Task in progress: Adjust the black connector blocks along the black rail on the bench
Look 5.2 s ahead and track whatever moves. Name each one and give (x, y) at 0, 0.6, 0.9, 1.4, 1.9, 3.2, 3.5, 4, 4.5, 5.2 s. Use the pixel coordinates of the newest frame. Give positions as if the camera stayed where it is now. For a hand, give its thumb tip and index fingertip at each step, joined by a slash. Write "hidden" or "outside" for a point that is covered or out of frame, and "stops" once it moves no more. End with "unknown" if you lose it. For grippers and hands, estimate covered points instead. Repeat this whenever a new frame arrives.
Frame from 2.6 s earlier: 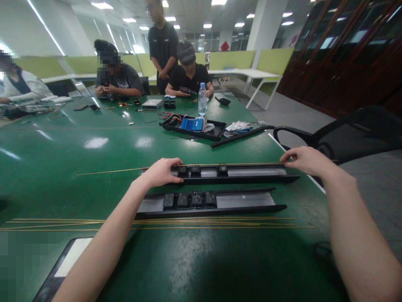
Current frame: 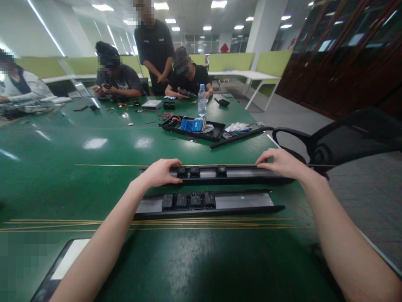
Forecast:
right hand: (258, 165)/(258, 167) (257, 164)/(256, 167) (257, 164)/(256, 166) (258, 164)/(257, 167) (230, 170)/(225, 166) (237, 165)/(234, 165) (239, 165)/(237, 166) (244, 165)/(243, 166) (253, 165)/(253, 165) (266, 165)/(267, 165)

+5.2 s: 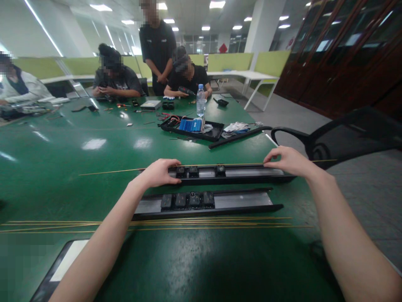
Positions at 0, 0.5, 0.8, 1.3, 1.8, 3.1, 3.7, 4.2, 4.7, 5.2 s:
right hand: (265, 164)/(266, 164) (275, 164)/(274, 165) (275, 160)/(277, 160) (256, 158)/(255, 161) (240, 169)/(232, 164) (230, 166)/(225, 164) (227, 165)/(225, 167) (230, 165)/(229, 166) (238, 165)/(235, 165) (245, 165)/(243, 166)

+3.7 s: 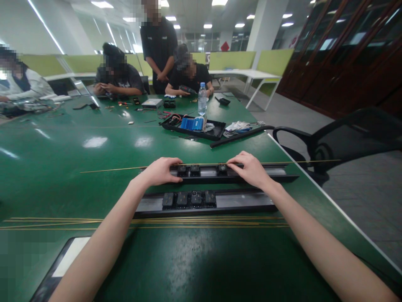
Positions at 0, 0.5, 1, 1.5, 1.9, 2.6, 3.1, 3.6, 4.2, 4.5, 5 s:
right hand: (229, 165)/(227, 167) (232, 164)/(230, 166) (240, 164)/(237, 165) (247, 164)/(245, 166) (252, 165)/(251, 166) (258, 165)/(258, 165) (263, 165)/(263, 164) (270, 165)/(270, 164) unknown

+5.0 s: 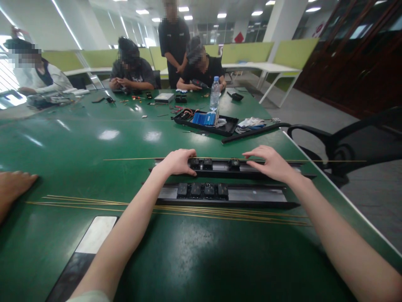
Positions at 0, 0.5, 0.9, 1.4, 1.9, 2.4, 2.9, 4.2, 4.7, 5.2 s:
right hand: (248, 162)/(243, 157) (245, 160)/(242, 160) (244, 160)/(240, 162) (244, 161)/(240, 162) (244, 161)/(240, 162) (245, 161)/(241, 162) (253, 161)/(250, 161) (280, 162)/(280, 163) (290, 163)/(289, 163) (298, 163)/(298, 163)

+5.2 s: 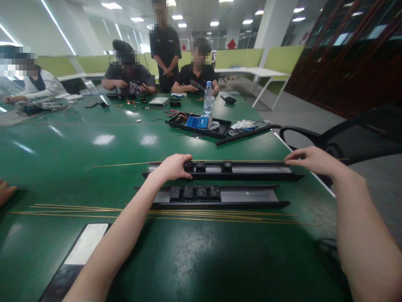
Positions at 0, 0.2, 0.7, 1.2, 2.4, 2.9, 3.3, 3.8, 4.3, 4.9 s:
right hand: (286, 163)/(287, 163) (289, 163)/(288, 163) (294, 162)/(294, 163) (267, 152)/(263, 148) (235, 161)/(232, 162) (235, 161)/(231, 162) (235, 161)/(232, 162) (236, 162)/(232, 162) (238, 162)/(235, 162) (248, 161)/(247, 162)

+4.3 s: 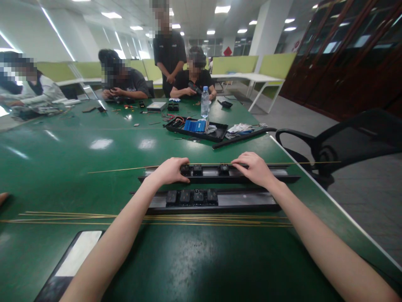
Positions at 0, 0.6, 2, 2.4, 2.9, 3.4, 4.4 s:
right hand: (235, 164)/(232, 165) (244, 164)/(244, 165) (256, 164)/(257, 167) (259, 164)/(261, 167) (265, 164)/(269, 167) (271, 163)/(276, 166) (285, 163)/(290, 166)

